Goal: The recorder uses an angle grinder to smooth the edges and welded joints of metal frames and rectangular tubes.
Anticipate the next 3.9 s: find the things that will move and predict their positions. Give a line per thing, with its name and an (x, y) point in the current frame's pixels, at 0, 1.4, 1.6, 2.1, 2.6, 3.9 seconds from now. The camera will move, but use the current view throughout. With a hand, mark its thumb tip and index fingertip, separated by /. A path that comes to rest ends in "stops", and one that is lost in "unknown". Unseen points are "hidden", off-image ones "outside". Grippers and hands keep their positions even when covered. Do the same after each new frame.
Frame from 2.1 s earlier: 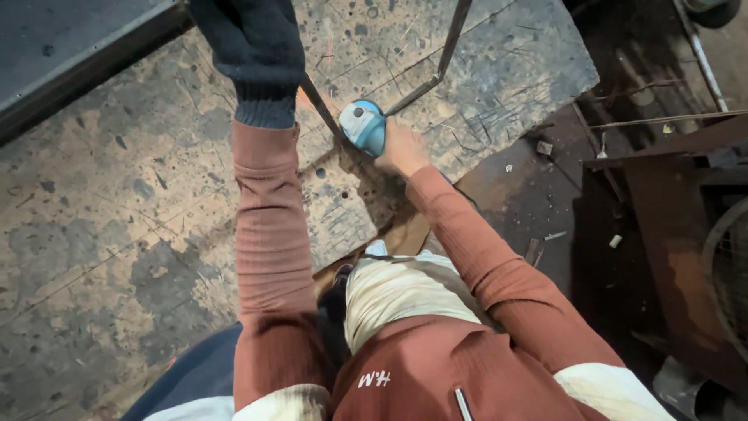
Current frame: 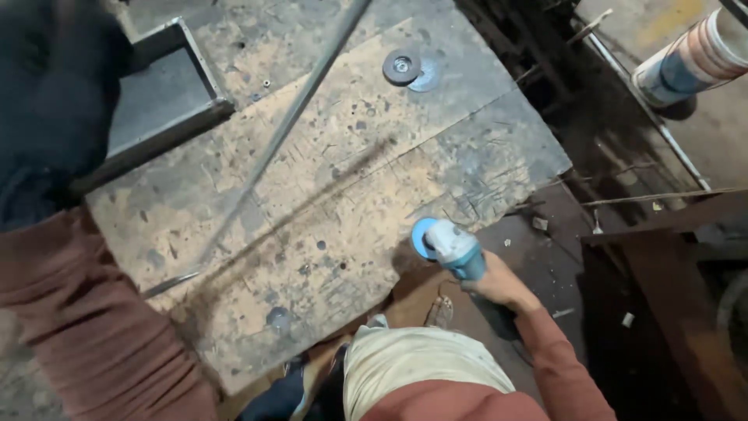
teal angle grinder with blue disc: (456, 249) (510, 287) (514, 292) (482, 275) (456, 258) (459, 259)
long rectangular metal tube frame: hidden (244, 298) (240, 307) (265, 322) (265, 308) (271, 305)
right hand: (460, 280)/(460, 263) (506, 324)/(513, 299) (512, 333)/(520, 304) (481, 318)/(491, 278) (455, 298)/(465, 259) (456, 299)/(470, 261)

